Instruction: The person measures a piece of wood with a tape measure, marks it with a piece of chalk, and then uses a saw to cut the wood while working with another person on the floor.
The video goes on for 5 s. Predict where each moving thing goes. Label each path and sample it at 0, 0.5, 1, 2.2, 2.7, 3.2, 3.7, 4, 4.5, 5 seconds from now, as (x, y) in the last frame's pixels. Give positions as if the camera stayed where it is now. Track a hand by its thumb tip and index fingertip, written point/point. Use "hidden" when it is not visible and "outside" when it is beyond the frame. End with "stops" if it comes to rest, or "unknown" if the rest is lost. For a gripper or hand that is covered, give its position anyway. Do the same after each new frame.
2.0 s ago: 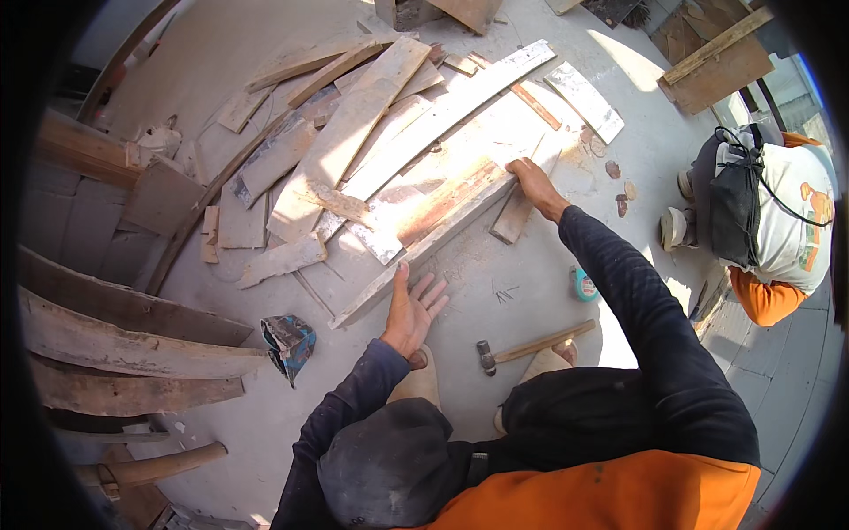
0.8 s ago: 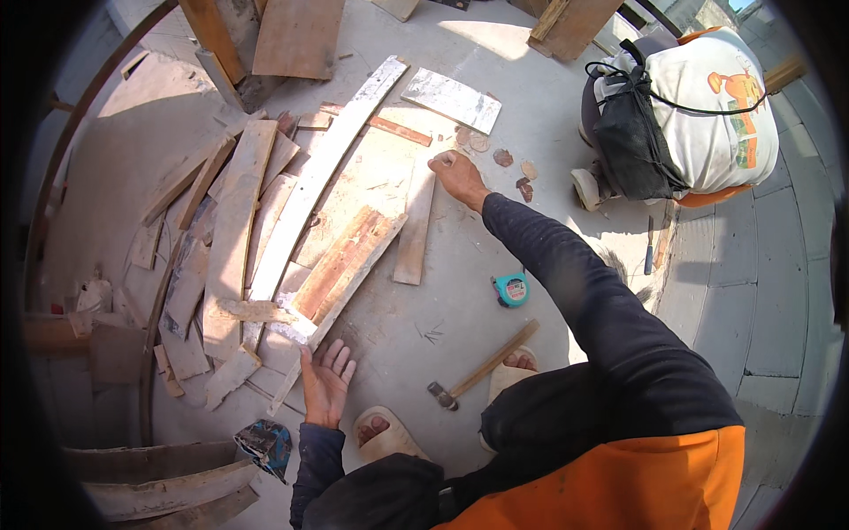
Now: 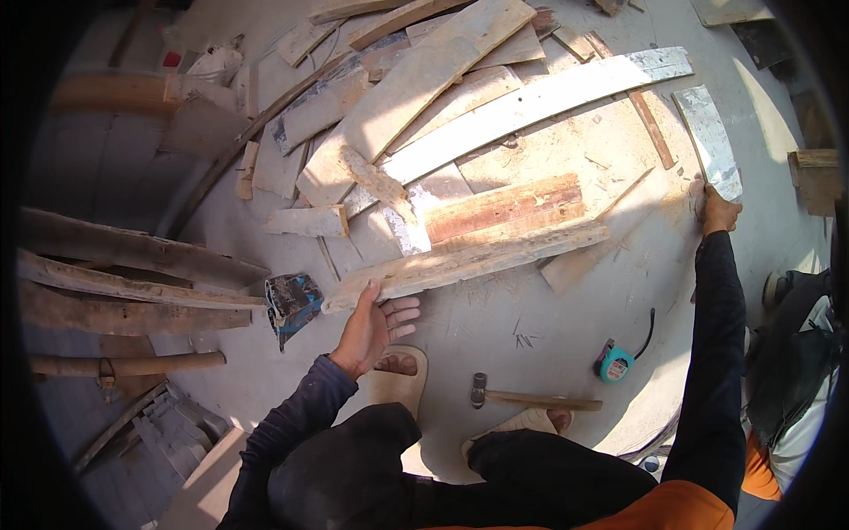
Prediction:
L-shaped joined wooden boards: (478, 242) (463, 242) (473, 254) (337, 428) (337, 428) (337, 428) (337, 428) (413, 349) (422, 421) (366, 432)
short white board: (710, 142) (694, 133) (705, 123) (501, 250) (431, 231) (440, 196) (601, 257) (614, 277) (532, 280) hidden
left hand: (372, 278)/(407, 288) (378, 297)/(403, 293) (371, 313)/(392, 309) (377, 348)/(415, 329) (347, 304)/(368, 288) (334, 281)/(356, 256) (388, 347)/(389, 312) (394, 304)/(400, 273) (375, 319)/(387, 287) (371, 341)/(391, 315)
right hand: (708, 185)/(737, 204) (703, 173)/(702, 179) (715, 157)/(714, 161) (582, 206)/(564, 192) (539, 223)/(528, 183) (559, 205)/(570, 163) (696, 301)/(687, 268) (710, 293)/(699, 270) (623, 274)/(614, 249) (629, 243)/(612, 226)

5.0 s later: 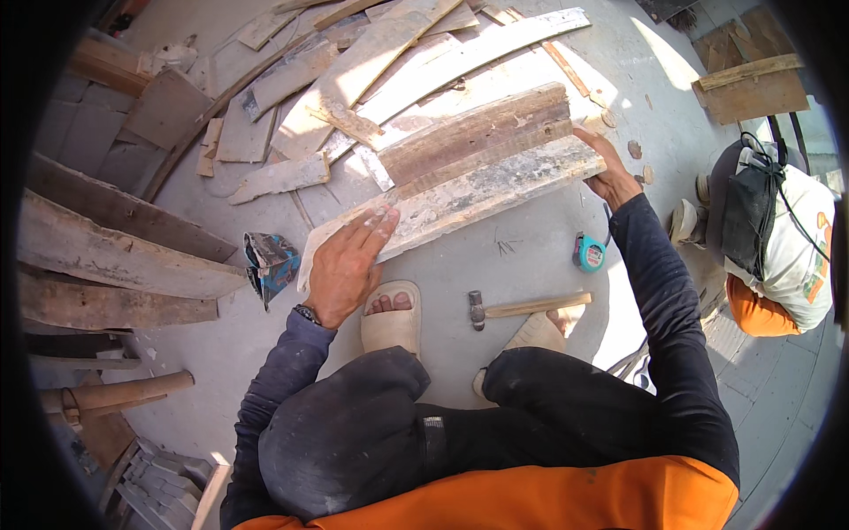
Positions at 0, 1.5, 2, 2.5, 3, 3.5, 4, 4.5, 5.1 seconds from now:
L-shaped joined wooden boards: (467, 172) (422, 153) (405, 156) (413, 181) stops
long wide plank with cross cleat: (356, 69) (356, 69) (356, 69) (356, 69) (392, 49) (385, 62) (372, 72) stops
left hand: (372, 259)/(395, 212) (352, 269)/(358, 224) (368, 253)/(360, 217) (331, 124)/(303, 96) (348, 108)/(324, 83) (326, 109)/(311, 88) (481, 242)/(373, 305) (407, 81)/(393, 45) (408, 85)/(395, 57)
right hand: (571, 131)/(554, 127) (525, 185)/(521, 176) (577, 212)/(577, 196) (544, 282)/(543, 263) (542, 304)/(543, 287) (543, 298)/(543, 279) (541, 290)/(541, 272) (531, 120)/(528, 118) outside

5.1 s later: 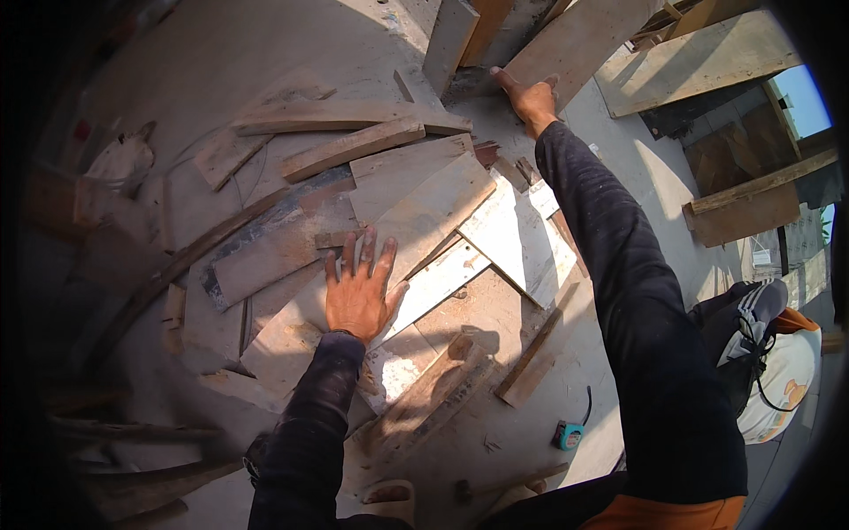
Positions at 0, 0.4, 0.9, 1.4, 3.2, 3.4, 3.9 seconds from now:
brown plywood panel with batten: (577, 42) (604, 48) (615, 188) (584, 371) (444, 395) (452, 400) (466, 415)
teal and pink tape measure: (569, 435) (569, 435) (569, 435) (569, 435) (570, 434) (570, 438) (567, 479)
left hand: (404, 285)/(389, 242) (407, 285)/(393, 244) (405, 287)/(383, 238) (459, 379)/(451, 359) (323, 450)/(317, 421) (328, 455)/(326, 428) (361, 446)/(360, 430)
right hand: (493, 73)/(556, 77) (539, 84)/(542, 89) (649, 283)/(625, 249) (618, 447)/(596, 417) (560, 437)/(573, 415) (565, 436)/(570, 419) (563, 476)/(556, 460)

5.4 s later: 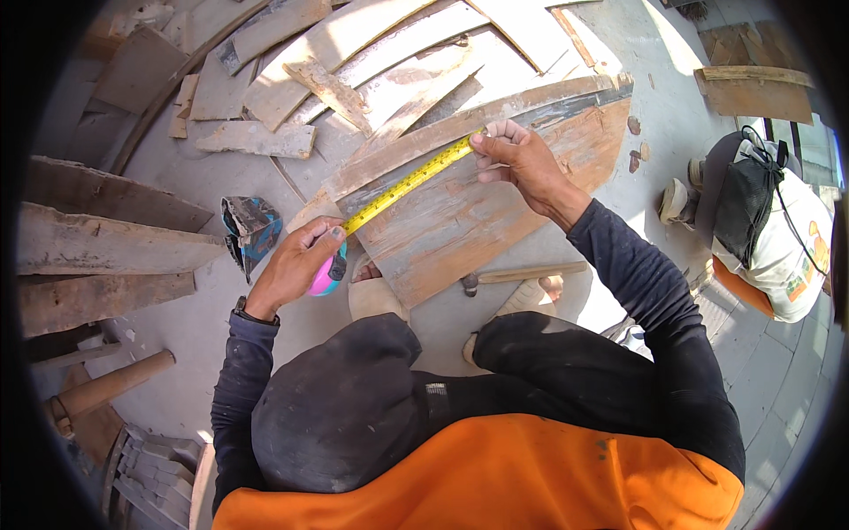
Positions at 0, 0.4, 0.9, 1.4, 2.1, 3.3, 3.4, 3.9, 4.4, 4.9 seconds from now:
teal and pink tape measure: (326, 269) (293, 242) (295, 240) (283, 238) (294, 242) (290, 239) (292, 238) (296, 242) (294, 234) (324, 214)
left hand: (341, 240)/(344, 231) (317, 204)/(314, 213) (321, 203)/(317, 210) (311, 199)/(307, 213) (315, 198)/(313, 209) (319, 200)/(322, 209) (319, 198)/(320, 208) (317, 196)/(314, 211) (303, 192)/(310, 200) (336, 172)/(340, 185)
right hand: (469, 143)/(475, 144) (493, 117)/(500, 116) (495, 115)/(497, 104) (496, 111)/(495, 103) (495, 105)/(495, 108) (494, 108)/(496, 113) (494, 106)/(497, 111) (494, 105)/(496, 109) (508, 108)/(505, 90) (505, 149)/(495, 120)

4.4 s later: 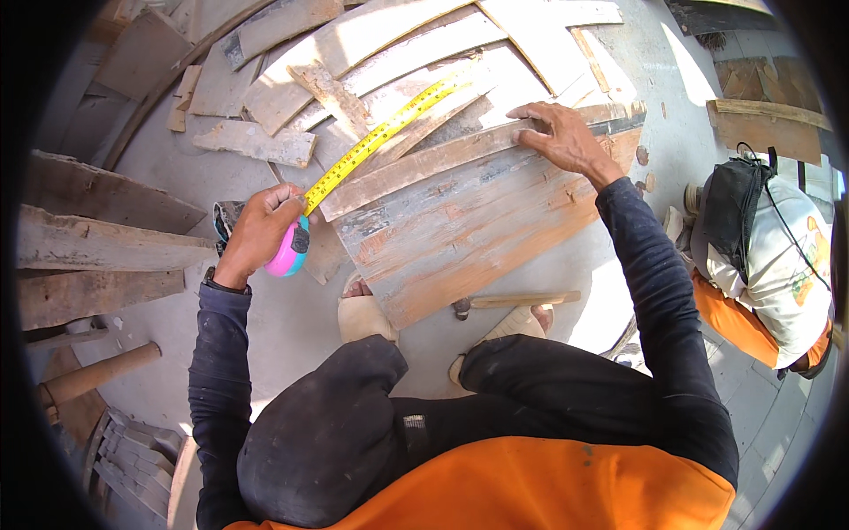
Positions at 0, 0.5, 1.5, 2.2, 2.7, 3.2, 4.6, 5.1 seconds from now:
brown plywood panel with batten: (478, 212) (488, 226) (496, 217) (486, 232) stops
teal and pink tape measure: (288, 246) (320, 228) (313, 230) (316, 277) (318, 281) (304, 274) stops
left hand: (300, 205)/(307, 213) (335, 186)/(339, 199) (333, 190)/(337, 198) (333, 238)/(335, 252) (334, 241)/(334, 251) (320, 237)/(318, 246) (321, 234)/(326, 235) (321, 234)/(325, 237)
right hand: (519, 134)/(517, 113) (511, 175)/(503, 143) (494, 168)/(486, 136) (518, 151)/(507, 155) (500, 162)/(504, 157) (491, 162)/(497, 160) (485, 149)/(481, 142) (485, 154)/(479, 142)

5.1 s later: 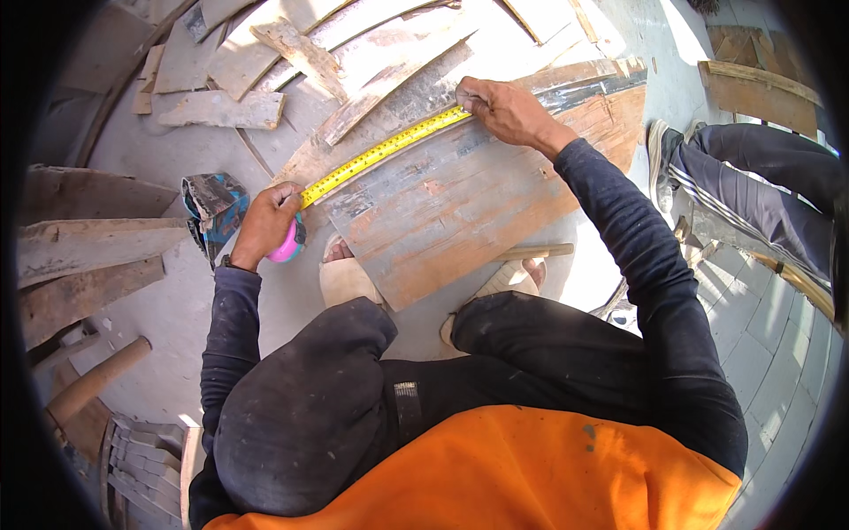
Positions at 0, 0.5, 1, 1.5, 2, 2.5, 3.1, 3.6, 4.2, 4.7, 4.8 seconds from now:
brown plywood panel with batten: (471, 183) (471, 183) (471, 183) (471, 183) (471, 183) (471, 183) (477, 172) (471, 159) (473, 158) (489, 147) (486, 152)
teal and pink tape measure: (287, 238) (290, 239) (291, 241) (292, 241) (291, 238) (331, 296) (332, 288) (341, 297) (330, 306) (336, 319) (340, 334)
left hand: (298, 197)/(303, 200) (299, 194)/(304, 198) (299, 198)/(301, 195) (299, 196)/(302, 196) (299, 194)/(303, 197) (343, 257)/(345, 259) (345, 256)/(345, 267) (350, 270)/(352, 281) (348, 272)/(351, 281) (358, 293)/(363, 294) (365, 306)/(371, 309)
right hand: (470, 101)/(462, 90) (465, 91)/(464, 87) (465, 94)/(465, 91) (465, 92)/(465, 91) (468, 93)/(471, 91) (509, 163)/(512, 161) (551, 206)/(540, 217) (536, 204)/(537, 222) (520, 218)/(516, 233) (545, 204)/(527, 205) (556, 209)/(539, 207)

